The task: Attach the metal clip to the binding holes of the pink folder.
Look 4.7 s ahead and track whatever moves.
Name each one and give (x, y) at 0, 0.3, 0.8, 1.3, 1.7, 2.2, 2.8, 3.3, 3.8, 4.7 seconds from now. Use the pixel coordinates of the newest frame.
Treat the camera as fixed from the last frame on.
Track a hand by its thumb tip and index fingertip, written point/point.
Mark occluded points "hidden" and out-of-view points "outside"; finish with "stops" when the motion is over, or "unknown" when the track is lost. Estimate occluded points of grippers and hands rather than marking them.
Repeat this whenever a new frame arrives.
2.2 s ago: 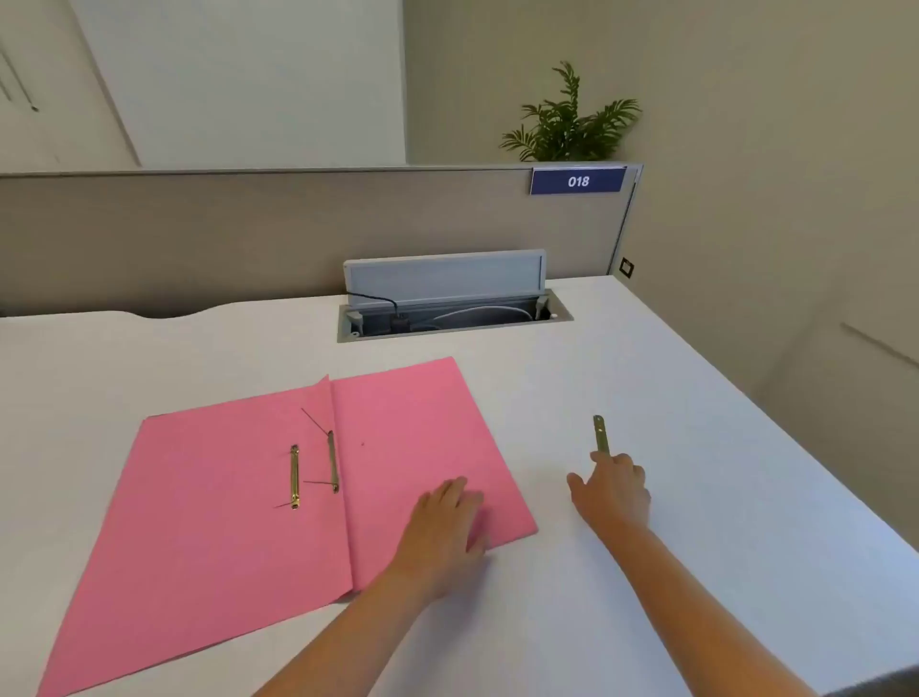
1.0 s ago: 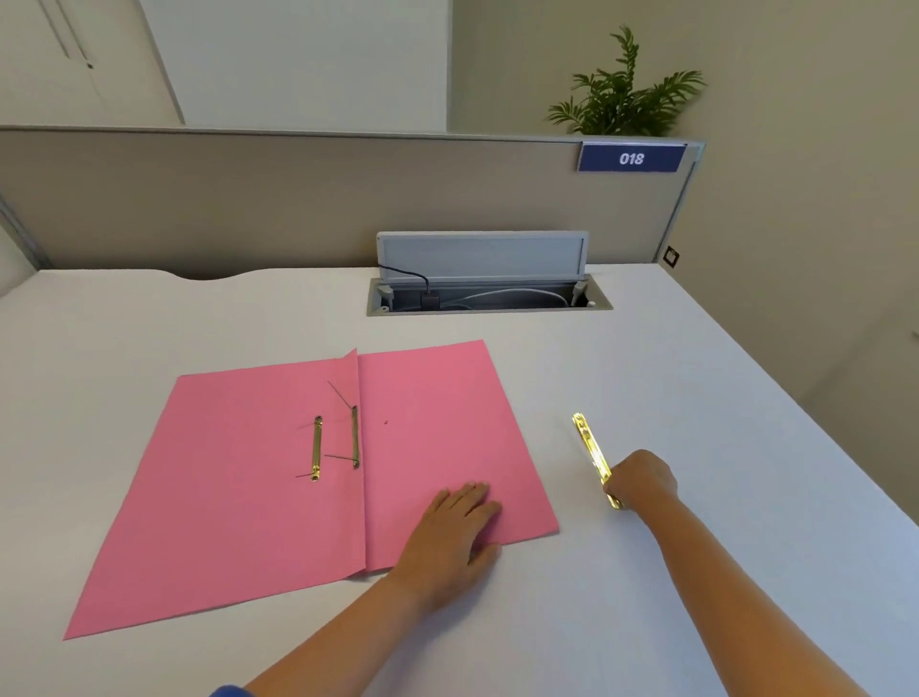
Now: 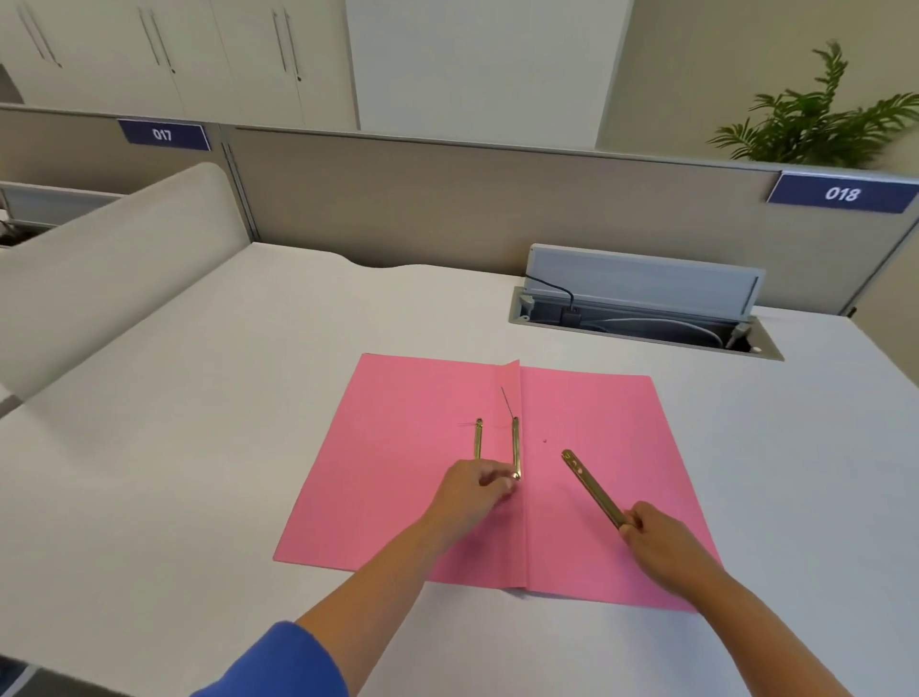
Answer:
gold metal clip bar: (597, 493) (635, 513) (684, 502) (602, 449) (583, 455) (579, 464) (571, 459) (570, 464) (572, 467) (577, 484)
left hand: (505, 482)/(514, 471) (543, 513)/(553, 491) (541, 519)/(562, 494) (558, 455)/(570, 424) (565, 457)/(580, 435) (577, 452)/(588, 446) (565, 456)/(579, 449) (569, 460)/(578, 448) (570, 462)/(576, 451) (572, 488)/(568, 445)
right hand: (621, 520)/(628, 538) (660, 543)/(666, 561) (702, 550)/(700, 557) (606, 477)/(602, 480) (588, 483)/(588, 486) (582, 488)/(584, 491) (561, 509)/(553, 504) (568, 497)/(561, 508) (573, 502)/(562, 515) (582, 498)/(597, 515)

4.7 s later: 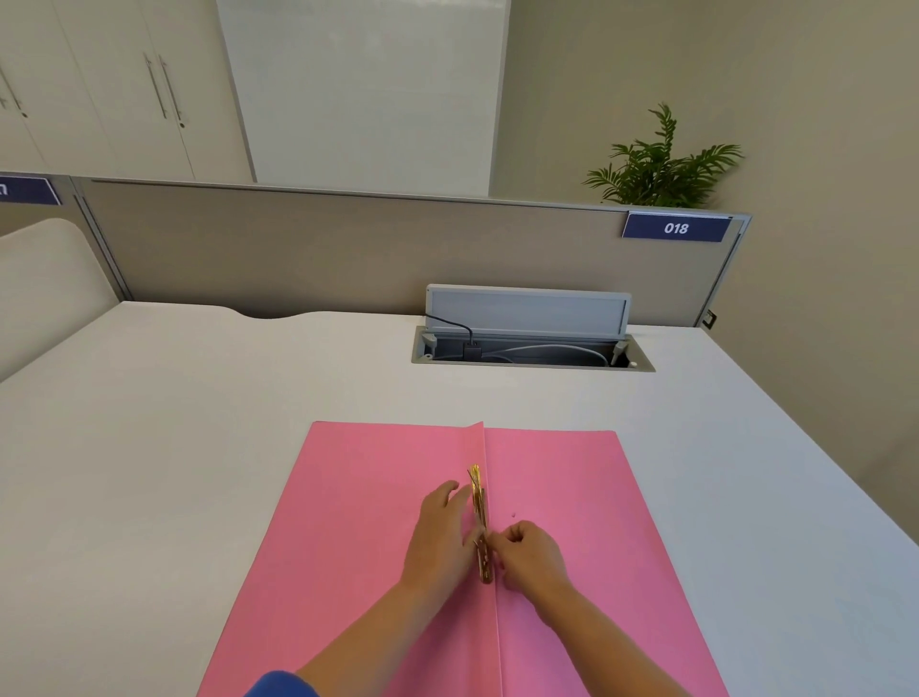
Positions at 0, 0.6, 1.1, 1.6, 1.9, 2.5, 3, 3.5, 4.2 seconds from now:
left hand: (476, 525)/(470, 482) (481, 545)/(489, 503) (483, 559)/(490, 536) (485, 572)/(493, 550) (484, 569)/(493, 545) (476, 542)/(490, 507) (482, 545)/(488, 508) stops
right hand: (487, 534)/(502, 549) (497, 505)/(497, 494) (487, 488)/(486, 488) (477, 474)/(474, 477) (489, 468)/(492, 462) (494, 573)/(486, 570) (510, 577)/(491, 568) (495, 563)/(482, 553) (463, 565)/(463, 562)

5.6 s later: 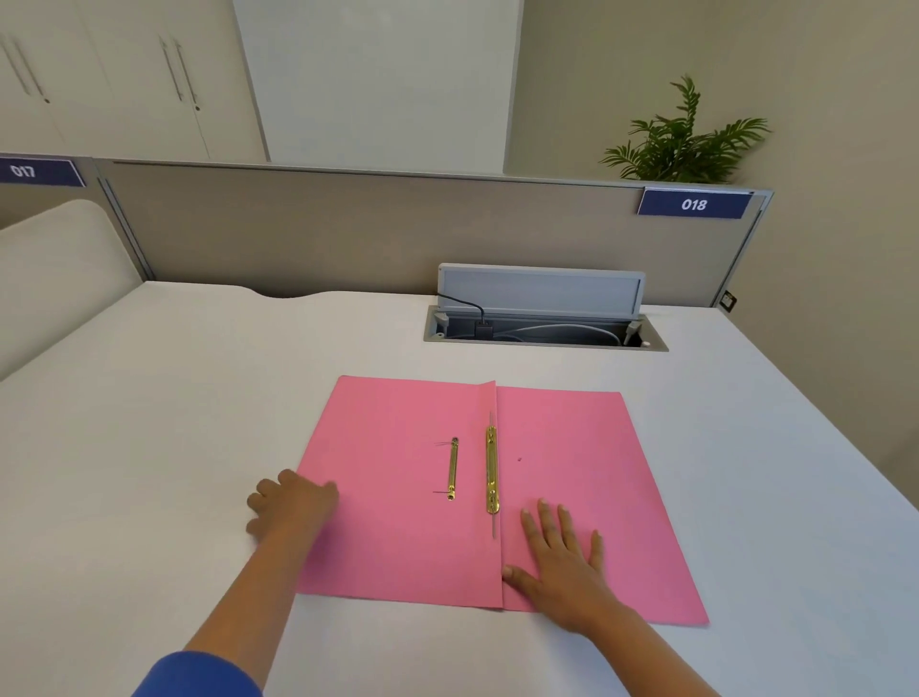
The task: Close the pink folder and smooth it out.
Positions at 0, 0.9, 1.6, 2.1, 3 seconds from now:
pink folder: (484, 486) (566, 457) (565, 485) (547, 480) (417, 399)
left hand: (329, 488)/(289, 489) (510, 453)/(534, 481) (490, 520)/(494, 517) (440, 532)/(458, 516) (325, 435)/(338, 440)
right hand: (513, 570)/(524, 501) (631, 467)/(598, 475) (681, 563)/(660, 563) (662, 565)/(643, 562) (501, 454)/(500, 449)

